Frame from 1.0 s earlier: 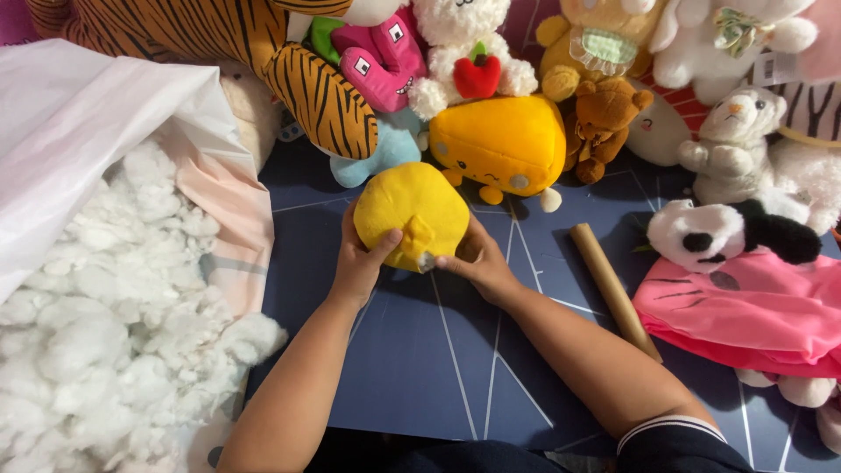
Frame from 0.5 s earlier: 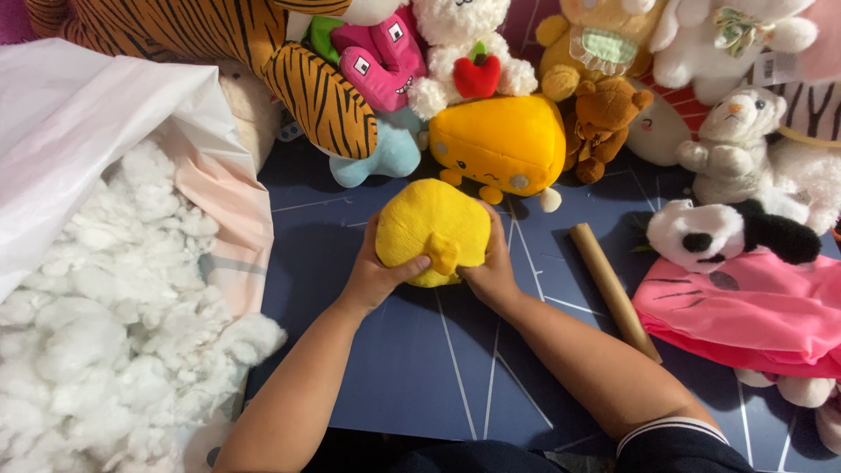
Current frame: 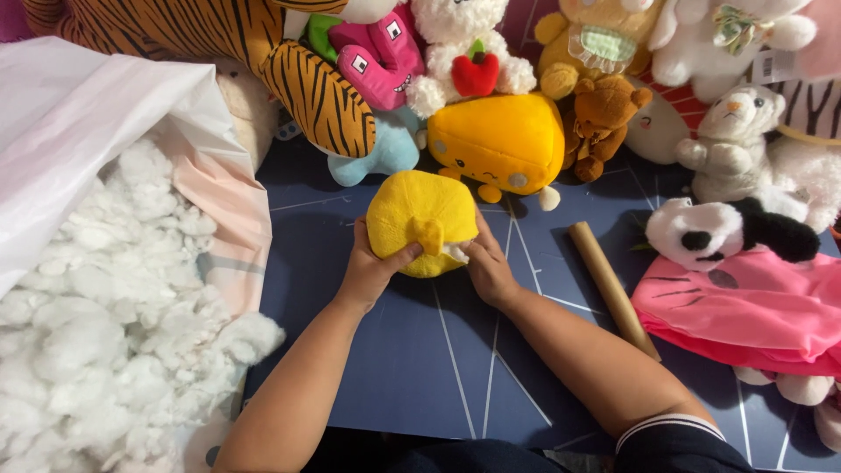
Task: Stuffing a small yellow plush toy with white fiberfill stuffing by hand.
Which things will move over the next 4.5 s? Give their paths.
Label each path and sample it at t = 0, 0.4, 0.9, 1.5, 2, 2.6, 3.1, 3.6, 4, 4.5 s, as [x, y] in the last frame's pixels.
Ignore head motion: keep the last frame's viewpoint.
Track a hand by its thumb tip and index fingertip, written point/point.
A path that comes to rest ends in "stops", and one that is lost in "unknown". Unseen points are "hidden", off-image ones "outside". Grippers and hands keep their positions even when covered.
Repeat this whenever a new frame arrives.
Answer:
small round yellow plush toy: [420, 222] [433, 231] [438, 237] [441, 237] [435, 234] [408, 219] [435, 241] [428, 236] [427, 230] [438, 240]
left hand: [423, 248]/[388, 214] [437, 272]/[397, 203] [442, 281]/[409, 214] [444, 283]/[410, 212] [440, 275]/[410, 215] [416, 251]/[382, 195] [429, 285]/[398, 203] [429, 282]/[398, 207] [429, 279]/[389, 202] [445, 286]/[399, 204]
right hand: [461, 241]/[470, 195] [462, 239]/[468, 206] [461, 242]/[473, 213] [470, 235]/[477, 213] [478, 230]/[477, 208] [450, 247]/[451, 206] [450, 255]/[452, 212] [457, 253]/[448, 218] [468, 242]/[447, 212] [458, 260]/[448, 220]

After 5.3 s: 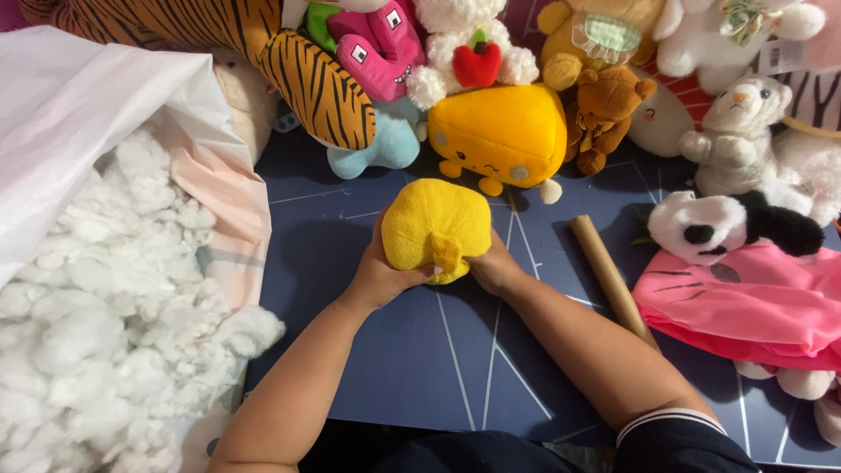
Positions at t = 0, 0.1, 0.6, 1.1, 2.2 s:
small round yellow plush toy: [436, 229] [434, 227] [437, 234] [393, 200] [416, 212]
left hand: [441, 273]/[393, 197] [443, 273]/[390, 194] [433, 279]/[398, 196] [407, 241]/[355, 183] [422, 243]/[389, 192]
right hand: [451, 251]/[446, 208] [452, 248]/[447, 207] [446, 255]/[441, 220] [430, 254]/[441, 228] [468, 227]/[462, 230]

